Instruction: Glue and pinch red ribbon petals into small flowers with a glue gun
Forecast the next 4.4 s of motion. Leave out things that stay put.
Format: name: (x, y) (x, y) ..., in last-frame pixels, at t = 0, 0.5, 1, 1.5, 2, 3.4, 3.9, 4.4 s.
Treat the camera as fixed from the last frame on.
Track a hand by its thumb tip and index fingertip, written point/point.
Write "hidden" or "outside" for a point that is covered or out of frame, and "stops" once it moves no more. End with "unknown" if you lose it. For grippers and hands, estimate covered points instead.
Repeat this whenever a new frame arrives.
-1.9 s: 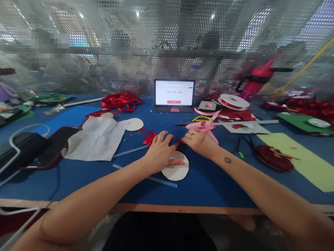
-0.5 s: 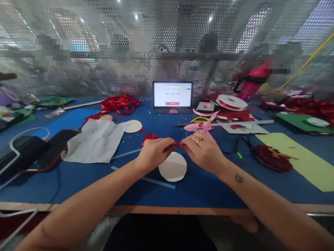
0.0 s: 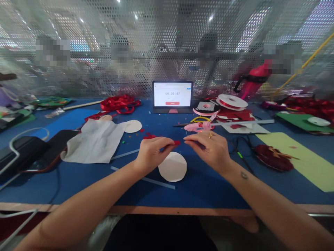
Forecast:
folded red ribbon petal: (177, 143) (181, 147) (181, 147) (181, 148) (181, 148) (181, 150) stops
left hand: (175, 144)/(174, 145) (178, 148)/(179, 149) (179, 149)/(181, 151) (179, 149)/(180, 151) (179, 149)/(180, 152) (176, 149)/(178, 154) (178, 151)/(179, 157) (180, 151)/(179, 152)
right hand: (187, 141)/(184, 141) (185, 147)/(182, 145) (185, 149)/(182, 147) (186, 147)/(183, 147) (186, 147)/(184, 148) (186, 148)/(184, 151) (185, 150)/(185, 151) (184, 151)/(184, 152)

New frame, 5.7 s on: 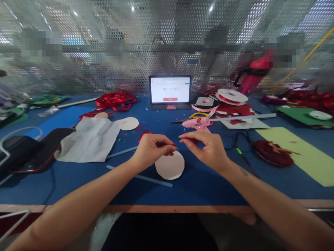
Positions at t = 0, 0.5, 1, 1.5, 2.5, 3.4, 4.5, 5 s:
folded red ribbon petal: (175, 147) (176, 148) (163, 141) (154, 136) hidden hidden hidden hidden
small red ribbon piece: (164, 139) (164, 139) (164, 139) (164, 139) (170, 143) (173, 133) (175, 144) (175, 144)
pink hot glue gun: (199, 123) (199, 123) (199, 123) (199, 123) (200, 123) (182, 120) (198, 125) (197, 132)
left hand: (177, 147)/(176, 148) (180, 150)/(177, 151) (160, 121)/(162, 130) (157, 137)/(160, 137) (169, 139)/(171, 141) (172, 133)/(171, 133) (172, 145)/(172, 146) (171, 147)/(172, 149)
right hand: (186, 140)/(181, 139) (179, 147)/(179, 148) (178, 139)/(176, 137) (194, 146)/(206, 154) (197, 132)/(203, 138) (175, 138)/(176, 130) (196, 134)/(200, 139) (198, 141)/(199, 139)

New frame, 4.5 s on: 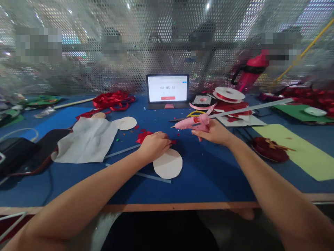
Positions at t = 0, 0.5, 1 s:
pink hot glue gun: (195, 123) (195, 131) hidden
right hand: (193, 132)/(198, 138) (195, 139)/(197, 137) unknown

